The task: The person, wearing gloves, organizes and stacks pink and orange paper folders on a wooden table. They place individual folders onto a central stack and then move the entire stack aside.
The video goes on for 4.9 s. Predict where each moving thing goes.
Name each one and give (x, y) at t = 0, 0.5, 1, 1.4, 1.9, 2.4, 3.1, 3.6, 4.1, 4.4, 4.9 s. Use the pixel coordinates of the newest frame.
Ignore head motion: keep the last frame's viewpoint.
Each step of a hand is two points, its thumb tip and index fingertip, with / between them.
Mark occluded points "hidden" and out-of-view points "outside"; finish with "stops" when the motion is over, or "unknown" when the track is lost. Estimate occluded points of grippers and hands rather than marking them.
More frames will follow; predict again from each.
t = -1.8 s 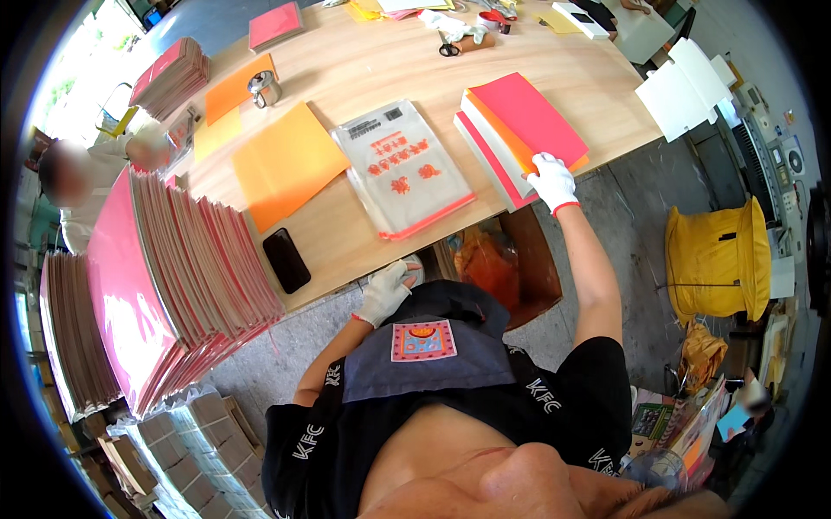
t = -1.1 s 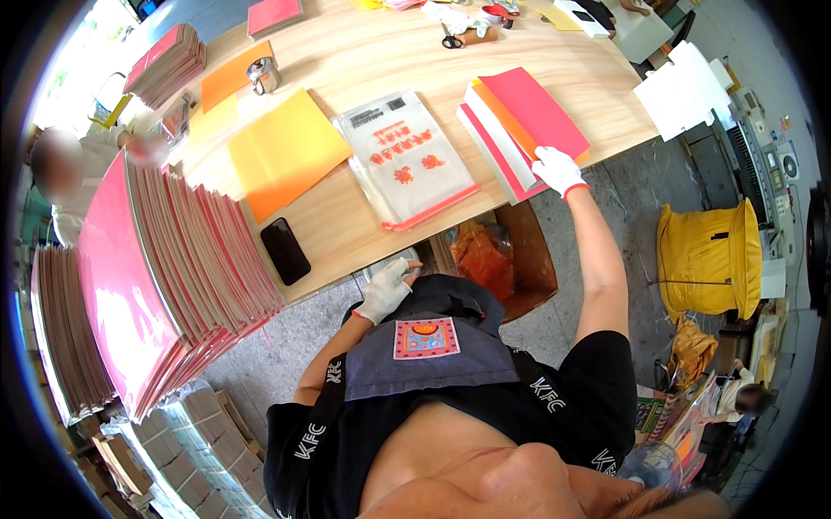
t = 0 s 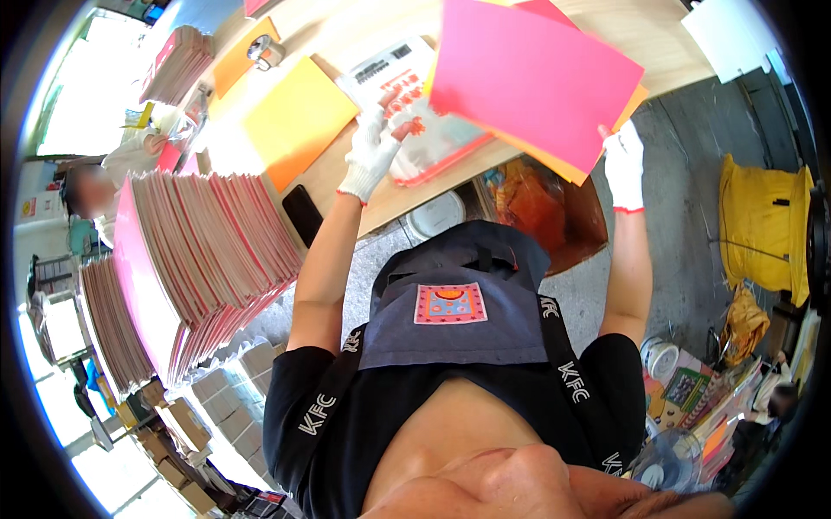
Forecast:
pink-covered paper set: (535, 83) (450, 130) (530, 206) (503, 184) (500, 174) (489, 178) (426, 134) (427, 138) (439, 138) (421, 141) (422, 153)
clear plastic sleeve: (413, 110) (413, 110) (413, 103) (412, 105) (413, 107) (416, 118) (428, 139) (429, 144) (440, 146) (421, 144) (421, 153)
left hand: (408, 126)/(393, 95) (393, 128)/(388, 118) (420, 158)/(416, 144) (404, 157)/(407, 147) (397, 146)/(409, 132) (440, 167)/(451, 152) (459, 210)/(467, 197) (420, 221)/(428, 224) (415, 234)/(412, 220) (417, 223)/(414, 225) (398, 221)/(397, 209)
right hand: (599, 126)/(602, 112) (511, 141)/(521, 125) (601, 219)/(591, 203) (568, 211)/(561, 199) (564, 210)/(559, 197) (544, 230)/(541, 210) (481, 196)/(469, 182) (434, 224)/(430, 214) (619, 214)/(611, 210) (501, 196)/(494, 179) (494, 174)/(493, 168)

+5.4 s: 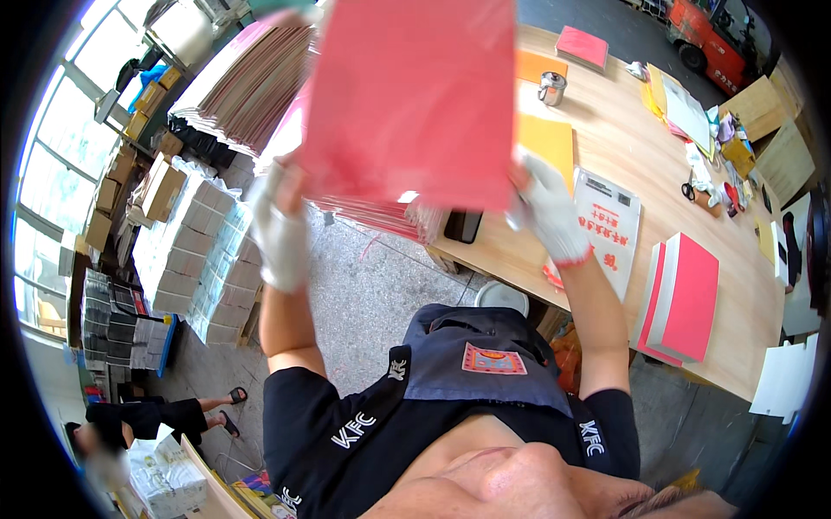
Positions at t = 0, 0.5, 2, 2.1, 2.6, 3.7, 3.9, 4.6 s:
pink-covered paper set: (413, 97) (366, 88) stops
pink-covered paper set: (692, 296) (692, 296) (749, 321) (748, 313) (706, 307) (701, 307) (701, 308) (694, 322)
orange and yellow sheets: (543, 145) (543, 145) (693, 286) (690, 284) (680, 275) (682, 279) (683, 277) (675, 283)
clear plastic sleeve: (413, 97) (366, 88) stops
left hand: (296, 173)/(306, 154) (318, 236)/(313, 224) (689, 341)/(691, 332) (685, 347)/(688, 337) (593, 358)/(607, 357) (540, 329)/(549, 326) (544, 327)/(555, 324) (573, 280)/(583, 262)
right hand: (513, 164)/(496, 162) (481, 228)/(469, 210) (714, 382)/(727, 374) (714, 377)/(727, 368) (659, 330)/(669, 322) (667, 331)/(672, 325) (671, 332)/(674, 326) (655, 359)/(672, 341)

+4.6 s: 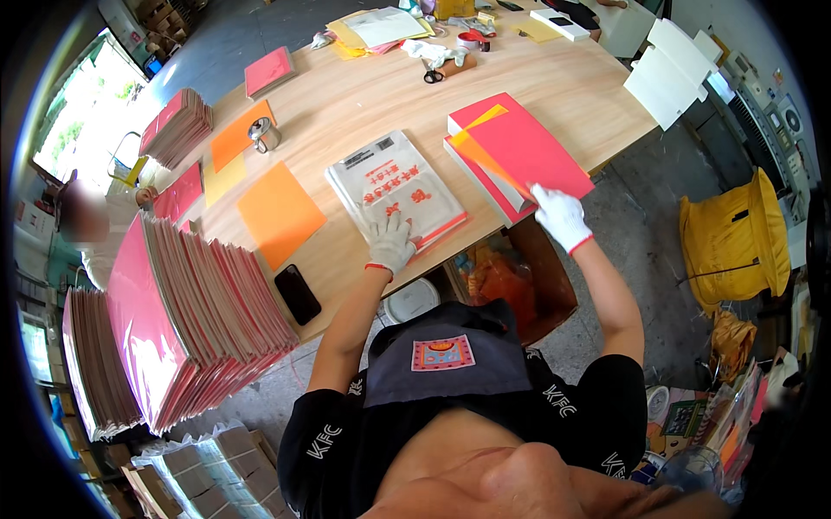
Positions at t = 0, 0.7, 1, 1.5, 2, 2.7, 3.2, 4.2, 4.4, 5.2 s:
pink-covered paper set: (530, 156) (468, 168) (430, 214) (451, 213) (476, 270) (468, 249) (452, 261) (401, 219) (400, 221) (397, 227)
orange and yellow sheets: (483, 152) (421, 208) hidden hidden hidden hidden hidden hidden hidden hidden
clear plastic sleeve: (395, 192) (395, 192) (395, 192) (395, 192) (396, 193) (390, 194) (394, 203) (402, 223) stops
left hand: (416, 241)/(408, 221) (391, 192)/(372, 165) (376, 216)/(373, 206) (394, 205)/(382, 199) (387, 239)/(389, 228) (380, 227)/(389, 216) (440, 244)/(432, 231) (431, 284)/(441, 284) (400, 294)/(407, 294) (375, 307)/(373, 294)
right hand: (538, 211)/(534, 185) (533, 199)/(531, 184) (486, 215)/(491, 194) (509, 239)/(505, 235) (540, 274)/(527, 265) (525, 273)/(519, 264) (507, 294)/(499, 283) (452, 272)/(438, 270) (429, 284)/(423, 280) (546, 302)/(553, 296)

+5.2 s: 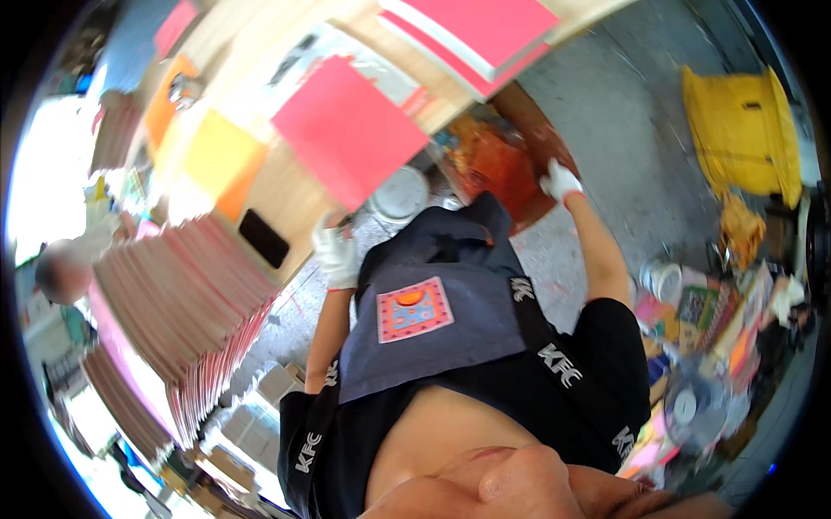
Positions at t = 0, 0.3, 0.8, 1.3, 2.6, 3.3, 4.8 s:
pink-covered paper set: (348, 130) (343, 134) (348, 148) (133, 329) (126, 357) stops
pink-covered paper set: (487, 19) (487, 19) (487, 19) (487, 19) (487, 19) outside outside
orange and yellow sheets: (223, 161) (223, 161) (223, 161) (223, 161) (217, 159) (214, 168) (447, 2)
clear plastic sleeve: (351, 134) (343, 135) (347, 149) (132, 332) (126, 357) stops
left hand: (347, 227)/(339, 215) (362, 214)/(358, 208) (347, 231)/(341, 216) (185, 444)/(171, 427) (262, 169)/(253, 156) (254, 176)/(241, 167) (514, 39)/(509, 29)
right hand: (542, 178)/(549, 171) (441, 165)/(426, 147) (430, 149)/(432, 149) (185, 267)/(192, 275) (458, 138)/(457, 150) (487, 53)/(500, 33) (570, 15)/outside

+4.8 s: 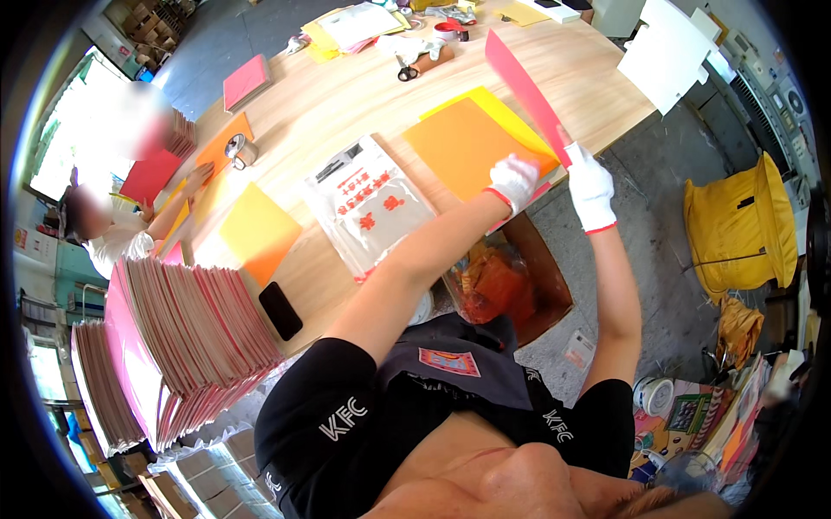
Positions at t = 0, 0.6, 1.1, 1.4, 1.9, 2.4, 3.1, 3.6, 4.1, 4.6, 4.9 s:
pink-covered paper set: (526, 93) (496, 138) (495, 140) (491, 141) (492, 142) (489, 142) (490, 142) (493, 140) (500, 148) (510, 159) (423, 195)
orange and yellow sheets: (475, 145) (450, 145) (451, 148) (447, 152) (448, 153) (445, 152) (448, 149) (449, 147) (456, 152) (448, 170) (486, 167)
left hand: (525, 181)/(523, 171) (447, 297)/(455, 282) (409, 309)/(412, 299) (404, 313)/(407, 301) (400, 316)/(403, 303) (399, 318)/(401, 304) (400, 319)/(402, 304) (403, 318)/(405, 305) (406, 318)/(410, 306) (406, 273)/(412, 254) (352, 202)/(330, 175)
right hand: (572, 162)/(566, 137) (499, 186)/(483, 161) (499, 191)/(500, 177) (499, 191)/(498, 178) (501, 191)/(496, 177) (497, 188)/(495, 174) (499, 194)/(495, 182) (506, 193)/(495, 178) (529, 205)/(511, 182) (553, 199)/(554, 184) (493, 211)/(491, 202)

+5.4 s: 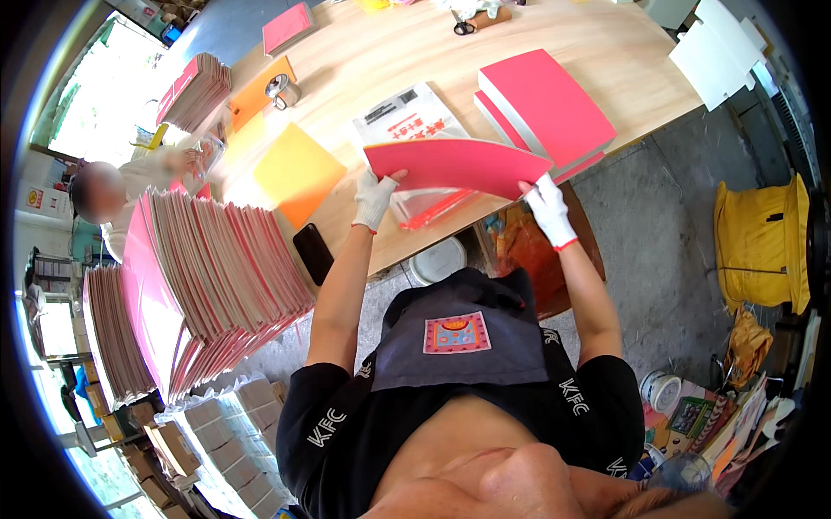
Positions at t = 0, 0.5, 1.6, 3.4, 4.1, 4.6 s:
pink-covered paper set: (458, 166) (503, 194) (497, 213) (426, 183) (426, 189) (426, 193)
clear plastic sleeve: (410, 132) (410, 132) (413, 152) (421, 191) stops
left hand: (404, 170)/(399, 163) (419, 186)/(416, 171) (403, 180)/(416, 168) (422, 260)/(430, 261) (415, 270)/(415, 268) (415, 269)/(412, 264)
right hand: (521, 184)/(525, 164) (563, 224)/(557, 213) (559, 247)/(552, 236) (467, 254)/(460, 254) (568, 219)/(562, 215) (496, 233)/(494, 225)

